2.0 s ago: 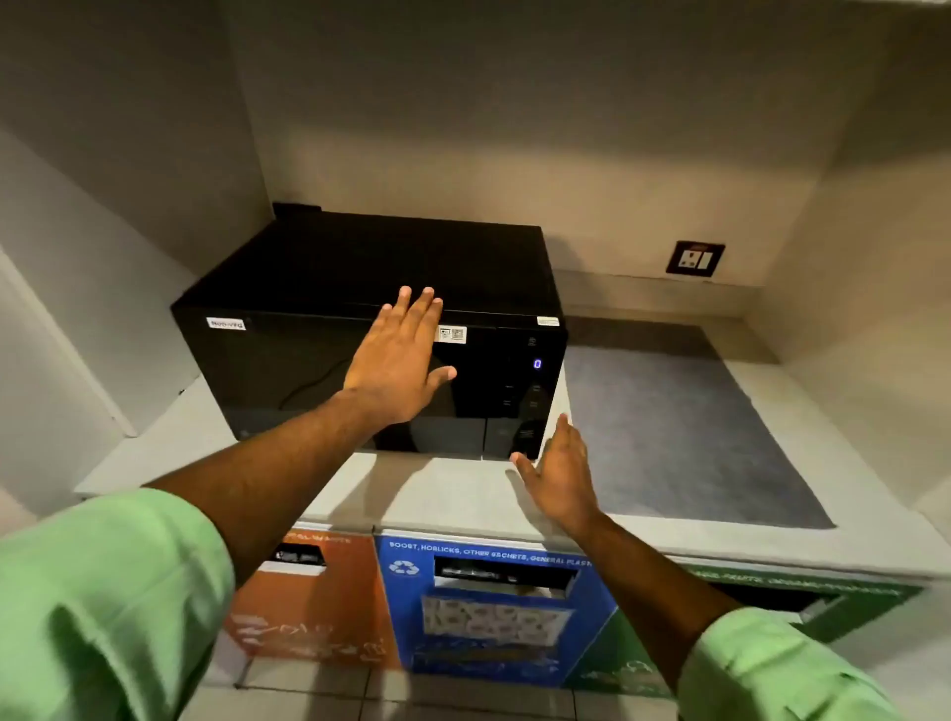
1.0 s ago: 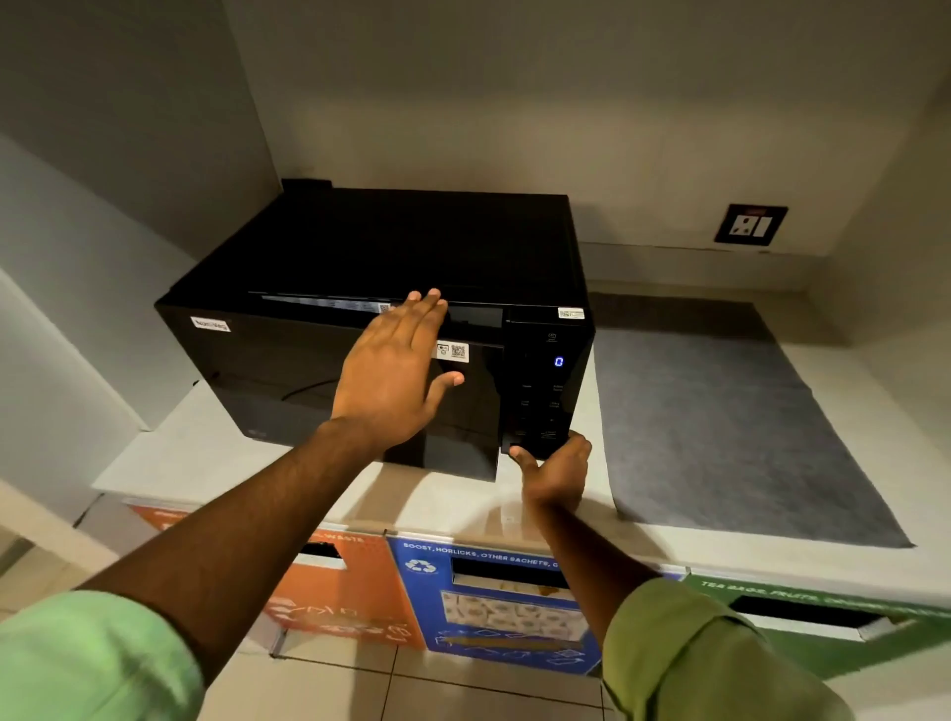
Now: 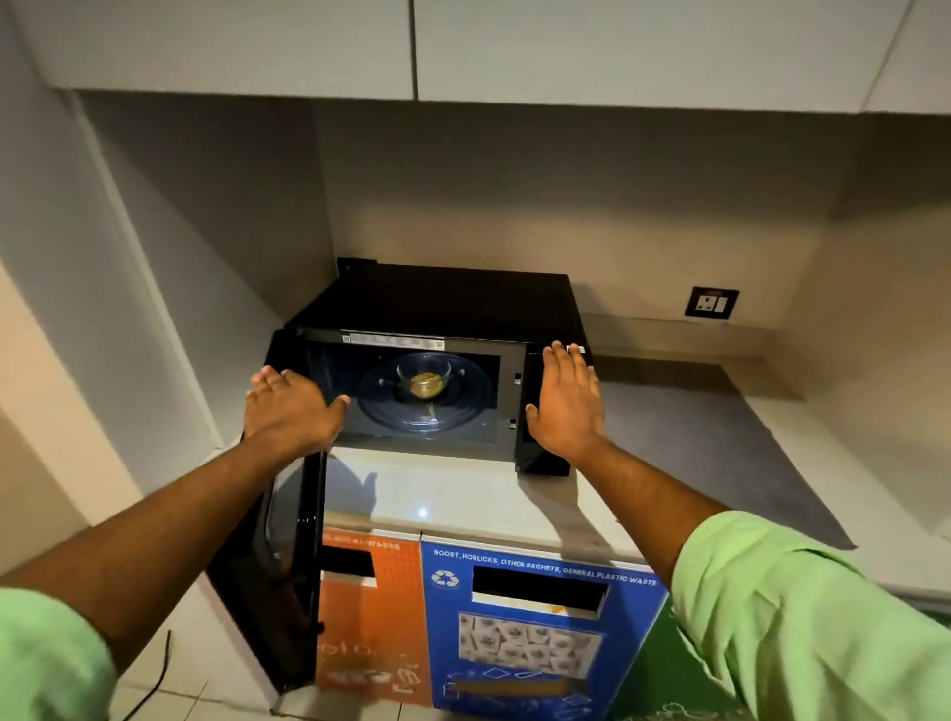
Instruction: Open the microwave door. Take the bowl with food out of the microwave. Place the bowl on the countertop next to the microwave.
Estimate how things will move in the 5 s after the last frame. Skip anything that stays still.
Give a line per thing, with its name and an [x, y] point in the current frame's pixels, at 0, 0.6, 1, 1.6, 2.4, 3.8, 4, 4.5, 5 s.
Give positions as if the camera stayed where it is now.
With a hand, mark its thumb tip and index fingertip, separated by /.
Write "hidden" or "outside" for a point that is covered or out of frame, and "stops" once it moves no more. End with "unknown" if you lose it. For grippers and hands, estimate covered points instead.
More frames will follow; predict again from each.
black microwave door: [276, 513] [231, 512] [225, 466] stops
small glass bowl with yellow food: [425, 378] [425, 378] [425, 378] [425, 378] [419, 390] [592, 482] [635, 475] [695, 455] [701, 438]
left hand: [345, 397]/[281, 376] [312, 421]/[255, 377] [372, 426]/[338, 403] [390, 375]/[391, 373] [397, 376]/[408, 371] [557, 441]/[574, 434] [602, 439]/[618, 437] [666, 454]/[682, 459] [707, 438]/[693, 437]
right hand: [528, 410]/[554, 349] [513, 431]/[542, 366] [444, 429]/[465, 396] [453, 370]/[453, 370] [443, 376]/[434, 371] [639, 463]/[616, 453] [683, 461]/[658, 452] [738, 441]/[720, 439] [727, 432]/[715, 429]

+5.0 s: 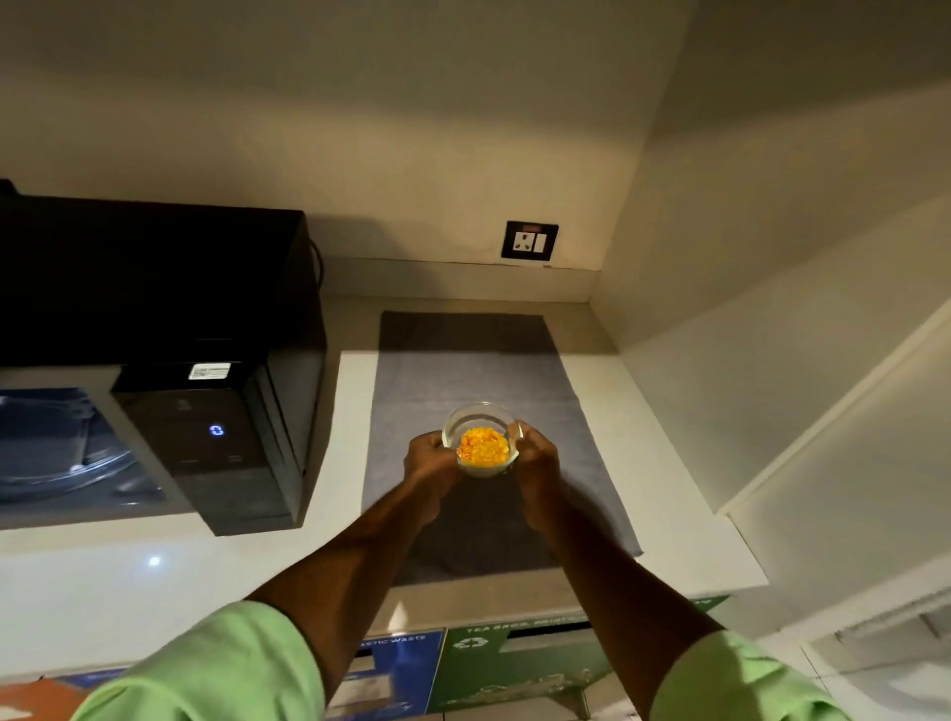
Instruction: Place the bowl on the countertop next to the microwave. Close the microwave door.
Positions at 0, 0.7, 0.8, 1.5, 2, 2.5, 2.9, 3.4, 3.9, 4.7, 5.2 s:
left hand: [481, 449]/[470, 443] [460, 438]/[462, 438] [448, 449]/[442, 437] [245, 556]/[255, 523] outside outside outside outside [18, 421]/[33, 344] [70, 362]/[69, 306] [50, 412]/[50, 341]
right hand: [508, 435]/[495, 431] [525, 441]/[511, 441] [527, 449]/[513, 456] [331, 542]/[326, 545] outside/[75, 498] [59, 463]/[109, 347] [112, 462]/[157, 361] [84, 446]/[160, 358] [18, 486]/[156, 363] [81, 421]/[173, 366] [126, 484]/[160, 358]

